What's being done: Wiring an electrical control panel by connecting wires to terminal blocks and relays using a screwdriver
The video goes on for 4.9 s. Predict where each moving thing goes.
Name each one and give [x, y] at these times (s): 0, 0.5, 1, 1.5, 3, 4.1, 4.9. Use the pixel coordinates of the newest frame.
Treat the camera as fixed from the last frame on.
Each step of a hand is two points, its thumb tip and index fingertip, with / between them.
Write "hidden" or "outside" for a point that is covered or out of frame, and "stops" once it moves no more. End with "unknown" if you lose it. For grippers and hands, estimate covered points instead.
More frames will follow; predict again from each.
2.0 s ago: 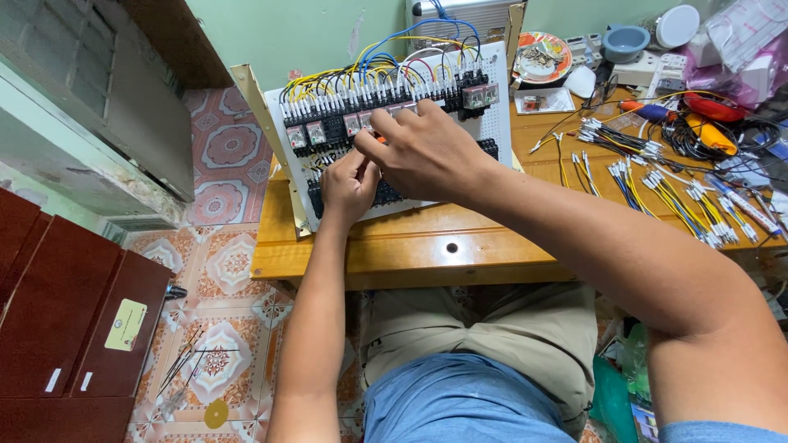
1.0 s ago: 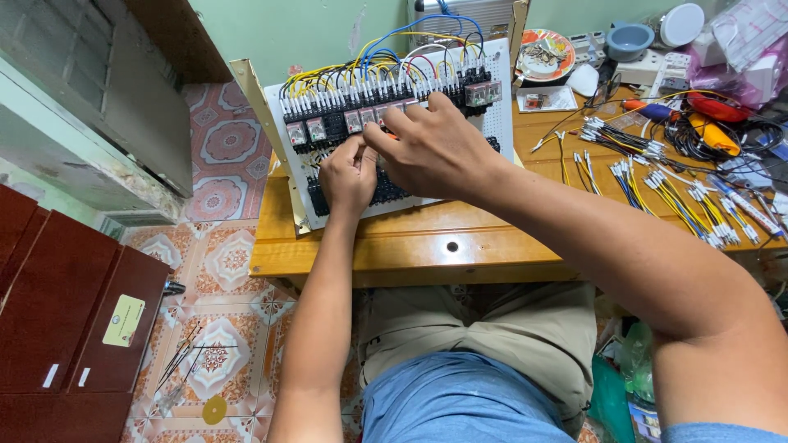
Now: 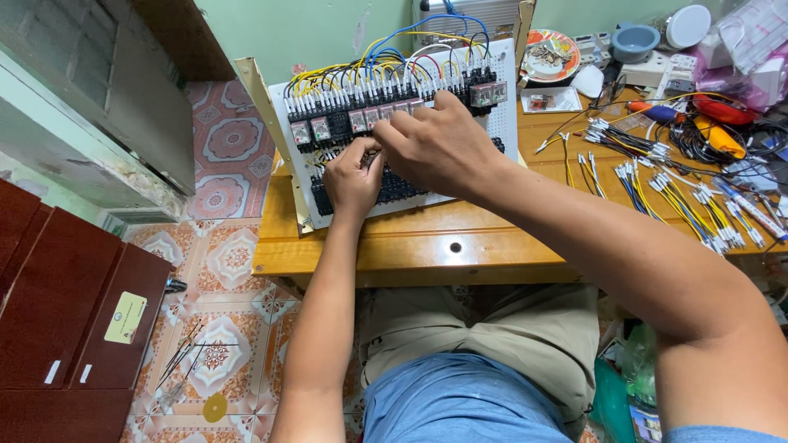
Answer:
orange and blue screwdriver: [391, 138] [393, 142] [412, 170] [409, 171] [403, 176] [398, 175] [394, 177]
short black jumper wire: [369, 156] [374, 160] [377, 160] [381, 154] [386, 144] stops
left hand: [382, 151]/[382, 150] [388, 152]/[387, 148] [387, 150]/[391, 145] [388, 147]/[394, 143] [384, 142]/[387, 136] stops
right hand: [388, 144]/[394, 140] [400, 155]/[403, 148] [414, 176]/[419, 162] [408, 182]/[414, 167] [399, 191]/[405, 181] [392, 191]/[393, 177] [396, 192]/[397, 184]

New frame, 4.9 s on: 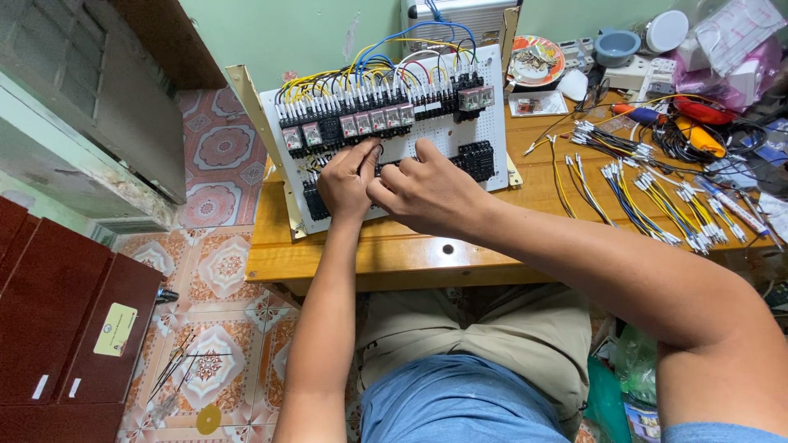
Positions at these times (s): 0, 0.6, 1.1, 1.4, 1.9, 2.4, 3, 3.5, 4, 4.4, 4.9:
orange and blue screwdriver: [384, 180] [496, 158] [503, 197] [515, 193] [488, 218] [491, 220] [489, 226] [486, 228] stops
short black jumper wire: [378, 148] [374, 154] [468, 205] [470, 205] [458, 213] [462, 210] [463, 213] [461, 219] [463, 217] [462, 215] [456, 216]
left hand: [375, 147]/[378, 140] [379, 151]/[380, 145] [472, 202]/[474, 194] [454, 208]/[459, 202] [441, 216]/[439, 214] [450, 227]/[446, 224] [451, 224]/[449, 220] [451, 223]/[451, 221] [454, 225]/[452, 226] [451, 219]/[446, 223] [440, 221]/[438, 219]
right hand: [386, 195]/[387, 187] [506, 176]/[510, 163] [477, 206]/[469, 207] [484, 208]/[484, 204] [474, 223]/[477, 215] [475, 211]/[481, 206] [477, 213]/[478, 212] [471, 219]/[471, 216] [474, 216]/[474, 214] [477, 209]/[478, 213] [470, 214]/[470, 209]

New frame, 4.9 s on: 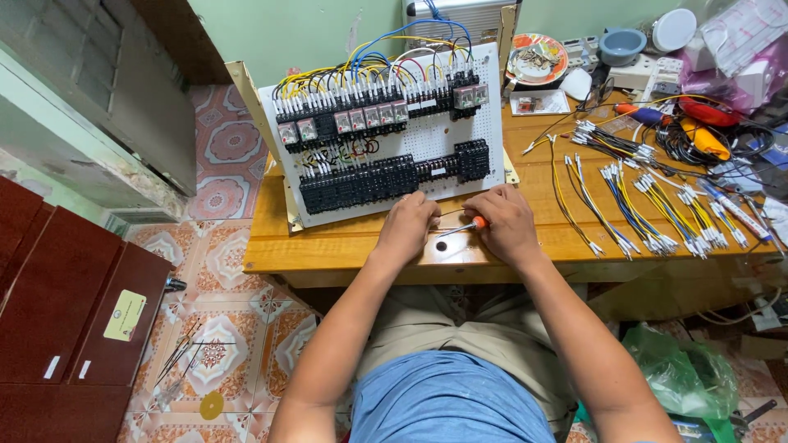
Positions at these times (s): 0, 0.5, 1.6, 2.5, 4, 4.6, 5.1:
right hand: [466, 211]/[466, 206] [468, 211]/[470, 207] [461, 221]/[464, 217] [467, 216]/[469, 212] [463, 222]/[465, 221] stops

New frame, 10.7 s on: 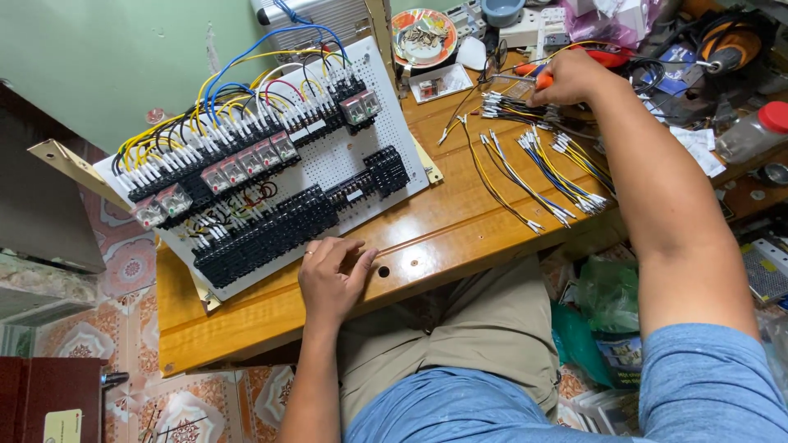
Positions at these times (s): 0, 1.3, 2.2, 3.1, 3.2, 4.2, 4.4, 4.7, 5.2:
orange and blue screwdriver: [542, 81] [442, 130] [249, 206] [244, 208] hidden hidden hidden [231, 202] [229, 201]
left hand: [374, 252]/[362, 244] [272, 223]/[269, 217] [272, 205]/[265, 202] [263, 211]/[257, 227] [256, 213]/[255, 231] [250, 216]/[252, 232] [249, 213]/[252, 231] [257, 215]/[251, 220] [250, 212]/[255, 220]
right hand: [527, 106]/[558, 98] [449, 135]/[453, 113] [257, 213]/[252, 212] [256, 220]/[240, 225] [238, 233]/[234, 228] [234, 239]/[231, 240] [227, 229]/[225, 228] [249, 223]/[213, 210] [221, 221]/[222, 199]

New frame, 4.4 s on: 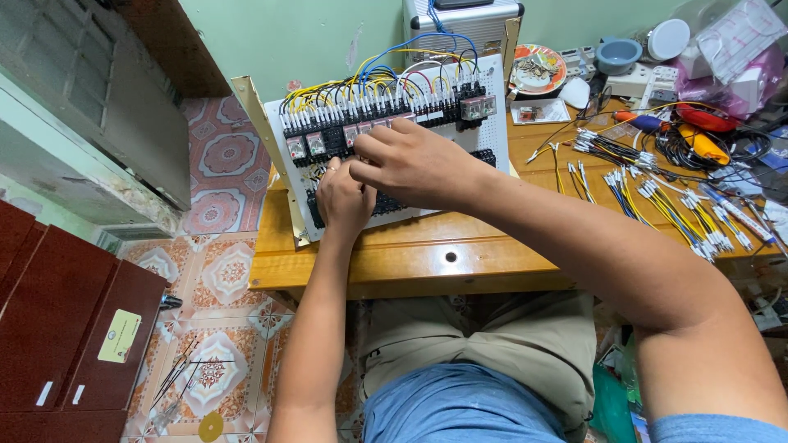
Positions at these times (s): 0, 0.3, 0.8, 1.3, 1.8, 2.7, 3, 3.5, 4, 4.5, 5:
orange and blue screwdriver: hidden [373, 151] [374, 149] [374, 147] [375, 145] [380, 159] [407, 165] [404, 183] [393, 183] [380, 192] [375, 195]
left hand: [367, 171]/[364, 187] [379, 171]/[369, 177] [375, 167]/[370, 178] [376, 166]/[368, 177] [380, 172]/[375, 178] [375, 166]/[380, 163] [365, 168]/[381, 162] stops
right hand: [369, 169]/[366, 168] [379, 172]/[360, 153] [366, 161]/[370, 145] [369, 167]/[364, 149] [375, 166]/[360, 145] [383, 160]/[391, 156] [407, 169]/[417, 158] [405, 191]/[414, 177] [394, 195]/[401, 190] [376, 207]/[376, 195] [378, 204]/[372, 197]

